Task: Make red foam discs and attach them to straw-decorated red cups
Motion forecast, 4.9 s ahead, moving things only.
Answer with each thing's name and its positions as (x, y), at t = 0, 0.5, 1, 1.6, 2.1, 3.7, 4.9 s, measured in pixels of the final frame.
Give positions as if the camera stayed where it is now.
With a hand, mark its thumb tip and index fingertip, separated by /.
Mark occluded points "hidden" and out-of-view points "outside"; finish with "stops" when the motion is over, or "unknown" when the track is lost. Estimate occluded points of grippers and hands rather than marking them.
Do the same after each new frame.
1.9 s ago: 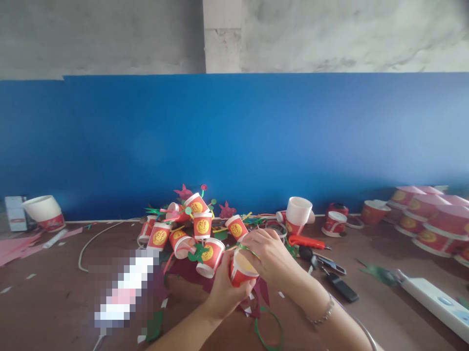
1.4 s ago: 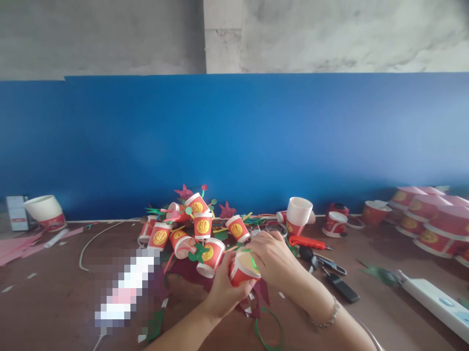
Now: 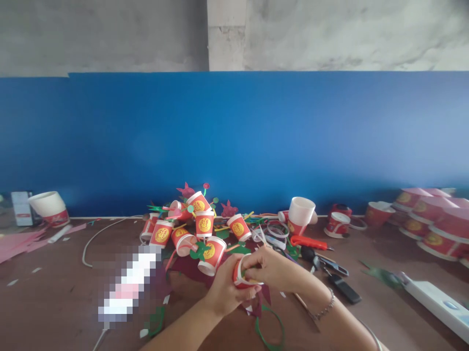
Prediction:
red paper cup with colored straws: (244, 272) (243, 275) (243, 279) (243, 278) (240, 277) (245, 276) (236, 262)
left hand: (260, 289)/(252, 265) (258, 291)/(252, 273) (257, 294)/(250, 278) stops
right hand: (252, 277)/(255, 286) (252, 281)/(253, 289) (250, 281)/(248, 293) (252, 275)/(255, 289) (249, 277)/(254, 284) (254, 276)/(254, 284) (241, 267)/(239, 276)

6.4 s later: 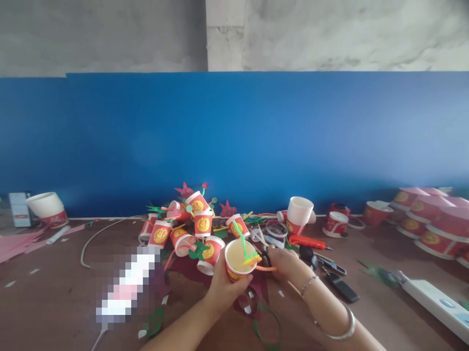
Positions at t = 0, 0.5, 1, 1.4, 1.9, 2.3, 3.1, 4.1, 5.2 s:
red paper cup with colored straws: (240, 262) (234, 259) (236, 261) (236, 262) (234, 261) (234, 262) (231, 258) (248, 273) (244, 269)
thin wooden stick: hidden (317, 283) (307, 255) (294, 225) (281, 233) (279, 237) (317, 227) (301, 301) (301, 301)
left hand: (250, 276)/(238, 247) (245, 267)/(239, 247) (246, 270)/(241, 247) (246, 271)/(242, 248) (244, 268)/(239, 243) (243, 265)/(237, 242) (241, 262)/(237, 248) (260, 291)/(253, 260) (257, 285)/(247, 249)
right hand: (276, 273)/(268, 258) (289, 262)/(295, 268) (298, 244)/(300, 249) (267, 228)/(268, 236) (255, 237)/(254, 245) (251, 240)/(251, 249) (274, 223)/(270, 233) (251, 256)/(258, 266) (249, 257)/(250, 273)

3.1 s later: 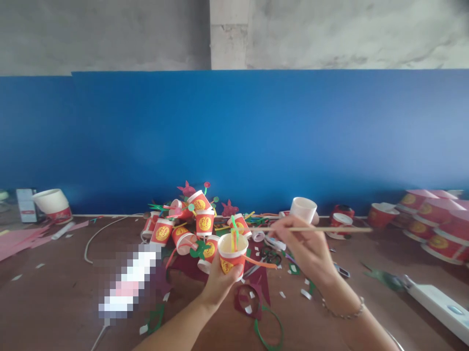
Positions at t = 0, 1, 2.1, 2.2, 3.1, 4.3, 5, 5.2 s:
red paper cup with colored straws: (232, 257) (249, 273) (245, 269) (244, 267) (249, 269) (238, 259) stops
thin wooden stick: (321, 229) (303, 303) stops
left hand: (242, 262)/(238, 247) (261, 292)/(254, 260) (258, 286)/(249, 249) (258, 285)/(248, 248) (259, 287)/(252, 255) (248, 271)/(234, 247) stops
right hand: (276, 224)/(272, 234) (252, 256)/(259, 267) (251, 257)/(251, 273) (250, 256)/(249, 270) (247, 239)/(244, 246) (260, 272)/(245, 258) (248, 257)/(244, 265) (251, 257)/(239, 252)

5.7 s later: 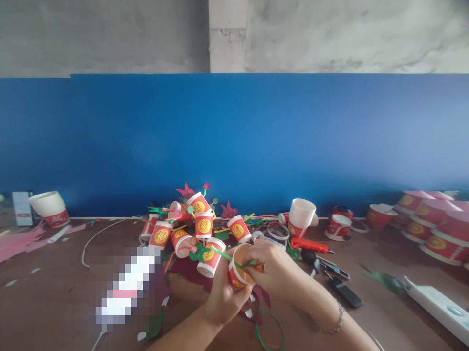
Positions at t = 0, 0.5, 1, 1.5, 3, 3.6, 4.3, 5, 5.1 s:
red paper cup with colored straws: (242, 267) (251, 280) (233, 255) (233, 256) (245, 268) (241, 262) (248, 266) (243, 262) (243, 263)
left hand: (253, 282)/(246, 254) (254, 292)/(256, 265) (245, 265)/(234, 250) (243, 263)/(231, 253) (255, 281)/(248, 259) (253, 275)/(245, 255) (255, 281)/(249, 256) (253, 277)/(245, 249) (254, 279)/(246, 251)
right hand: (252, 266)/(246, 274) (242, 254)/(242, 264) (256, 239)/(255, 241) (262, 251)/(270, 264) (263, 268)/(242, 255) (251, 259)/(246, 259) (257, 266)/(259, 266) (249, 253)/(253, 262) (248, 255)/(251, 261)

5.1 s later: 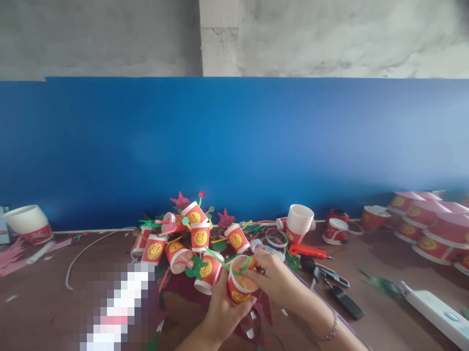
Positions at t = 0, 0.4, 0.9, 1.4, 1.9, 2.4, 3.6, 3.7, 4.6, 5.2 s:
red paper cup with colored straws: (243, 279) (237, 271) (234, 269) (237, 270) (245, 277) (241, 286) (245, 302) (244, 300) (240, 298) (241, 273)
left hand: (255, 296)/(245, 264) (248, 285)/(235, 260) (242, 282)/(229, 259) (249, 285)/(236, 257) unknown
right hand: (248, 270)/(251, 277) (254, 250)/(248, 243) (245, 245)/(235, 251) (236, 267)/(234, 242) (237, 267)/(241, 246) (239, 295)/(233, 255) (268, 280)/(254, 276) (270, 279)/(258, 276) (237, 290)/(236, 291) (243, 256)/(240, 250)

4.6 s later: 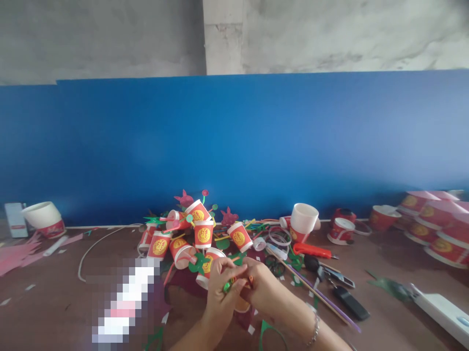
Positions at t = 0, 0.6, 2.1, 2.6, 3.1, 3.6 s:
red paper cup with colored straws: (241, 295) (243, 271) (242, 264) (236, 262) (230, 265) (230, 264)
left hand: (239, 279)/(242, 265) (252, 289)/(240, 254) (226, 270)/(223, 250) (241, 286)/(237, 298) (240, 287)/(229, 303) (242, 290)/(229, 305)
right hand: (238, 287)/(238, 289) (245, 255)/(242, 249) (239, 258)/(239, 254) (240, 255)/(237, 258) (235, 266)/(229, 263) (235, 265)/(233, 260)

